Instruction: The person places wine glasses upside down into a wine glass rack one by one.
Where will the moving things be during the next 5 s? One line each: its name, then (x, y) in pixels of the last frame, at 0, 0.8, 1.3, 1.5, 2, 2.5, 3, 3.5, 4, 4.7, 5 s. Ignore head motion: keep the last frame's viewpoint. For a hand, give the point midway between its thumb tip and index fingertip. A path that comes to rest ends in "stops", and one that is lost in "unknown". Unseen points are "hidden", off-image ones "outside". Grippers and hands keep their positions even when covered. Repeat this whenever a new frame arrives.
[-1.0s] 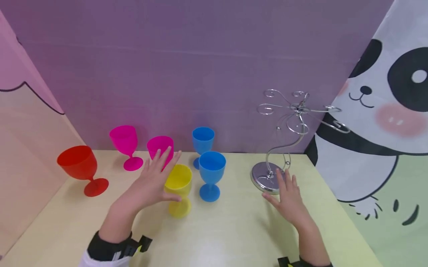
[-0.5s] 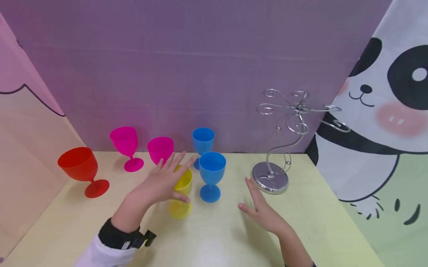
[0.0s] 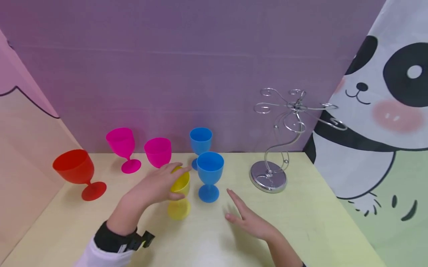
yellow plastic wine glass: (179, 189) (188, 199) (199, 200) (204, 196) (205, 191) (209, 187) (220, 182) (221, 176) (224, 178) (226, 175) (225, 175)
left hand: (188, 184) (193, 191) (195, 187) (192, 183) (188, 176) (189, 173) (200, 173) (209, 175) (213, 179) stops
right hand: (228, 200) (231, 198) (238, 193) (241, 191) (251, 187) (249, 189) (249, 185) (234, 174) (228, 175) stops

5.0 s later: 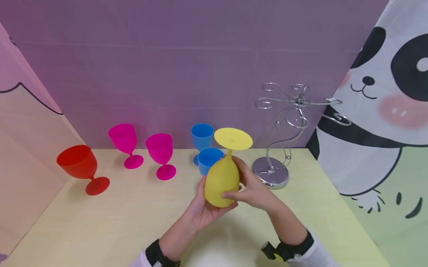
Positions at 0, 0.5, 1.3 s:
yellow plastic wine glass: (225, 171) (226, 170) (233, 166)

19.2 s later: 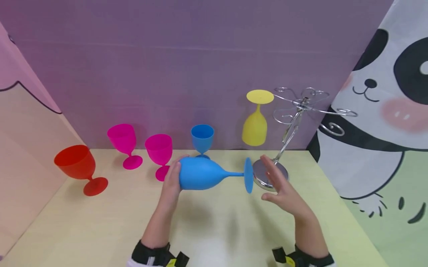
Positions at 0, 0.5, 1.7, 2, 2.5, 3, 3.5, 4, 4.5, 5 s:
blue plastic wine glass: (211, 174) (226, 183) (231, 189) (234, 192) stops
left hand: (186, 159) (203, 168) (226, 186) (228, 188) stops
right hand: (262, 175) (254, 178) (245, 187) (245, 188) (241, 194) stops

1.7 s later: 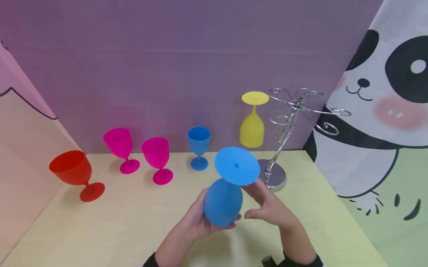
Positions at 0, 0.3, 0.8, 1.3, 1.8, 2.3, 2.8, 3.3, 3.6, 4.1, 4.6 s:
blue plastic wine glass: (228, 191) (231, 193) (234, 195) (234, 193) (234, 193) (234, 194) (233, 194) (234, 194) (234, 194) (236, 189) (255, 165)
left hand: (223, 188) (225, 190) (226, 192) (227, 192) (226, 193) (225, 193) (225, 193) (226, 192) (227, 192) (223, 184) (186, 153)
right hand: (242, 188) (242, 189) (238, 196) (237, 197) (235, 196) (235, 196) (235, 195) (235, 197) (236, 197) (239, 191) (255, 168)

